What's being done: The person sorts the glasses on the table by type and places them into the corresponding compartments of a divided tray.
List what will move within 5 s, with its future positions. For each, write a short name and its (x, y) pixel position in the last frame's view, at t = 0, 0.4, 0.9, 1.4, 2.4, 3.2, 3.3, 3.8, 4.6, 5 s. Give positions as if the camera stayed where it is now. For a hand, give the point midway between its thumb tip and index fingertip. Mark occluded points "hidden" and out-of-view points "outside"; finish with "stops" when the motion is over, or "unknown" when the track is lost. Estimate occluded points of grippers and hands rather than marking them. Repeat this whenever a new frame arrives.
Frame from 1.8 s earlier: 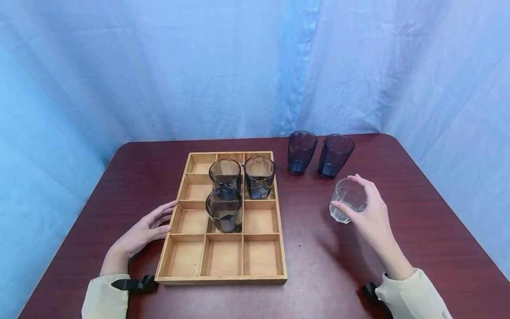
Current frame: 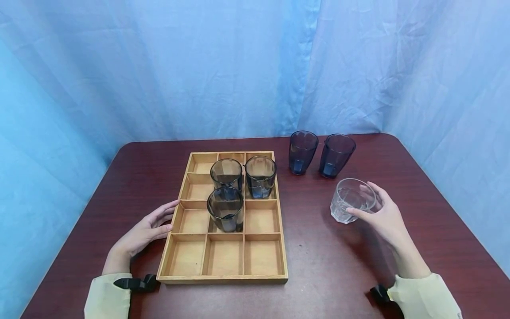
clear faceted glass: (351, 200) (351, 204) (333, 207) (315, 203) (283, 202) (271, 201) (270, 202) (268, 206) (264, 210) (263, 210)
right hand: (360, 194) (359, 197) (341, 199) (324, 197) (291, 198) (279, 196) (278, 196) (275, 199) (270, 205) (269, 205)

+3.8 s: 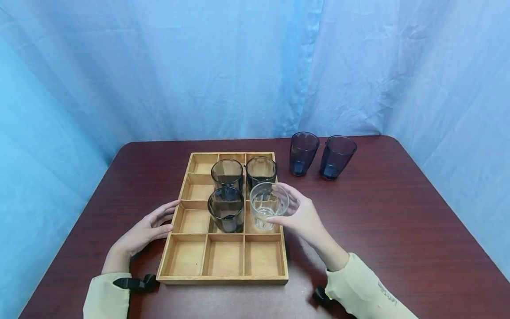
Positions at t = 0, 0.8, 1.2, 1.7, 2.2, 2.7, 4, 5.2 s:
right hand: (275, 199) (270, 205) (270, 206) (271, 205) (281, 198) (304, 178) (312, 145) (306, 146)

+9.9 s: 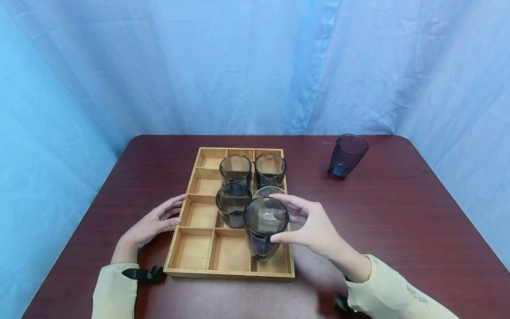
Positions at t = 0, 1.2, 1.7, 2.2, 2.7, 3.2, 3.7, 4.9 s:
tall dark blue-gray glass: (265, 226) (230, 237) (229, 244) stops
right hand: (274, 214) (238, 228) (237, 237) (237, 237) (240, 237) (250, 232) (287, 205) (363, 150)

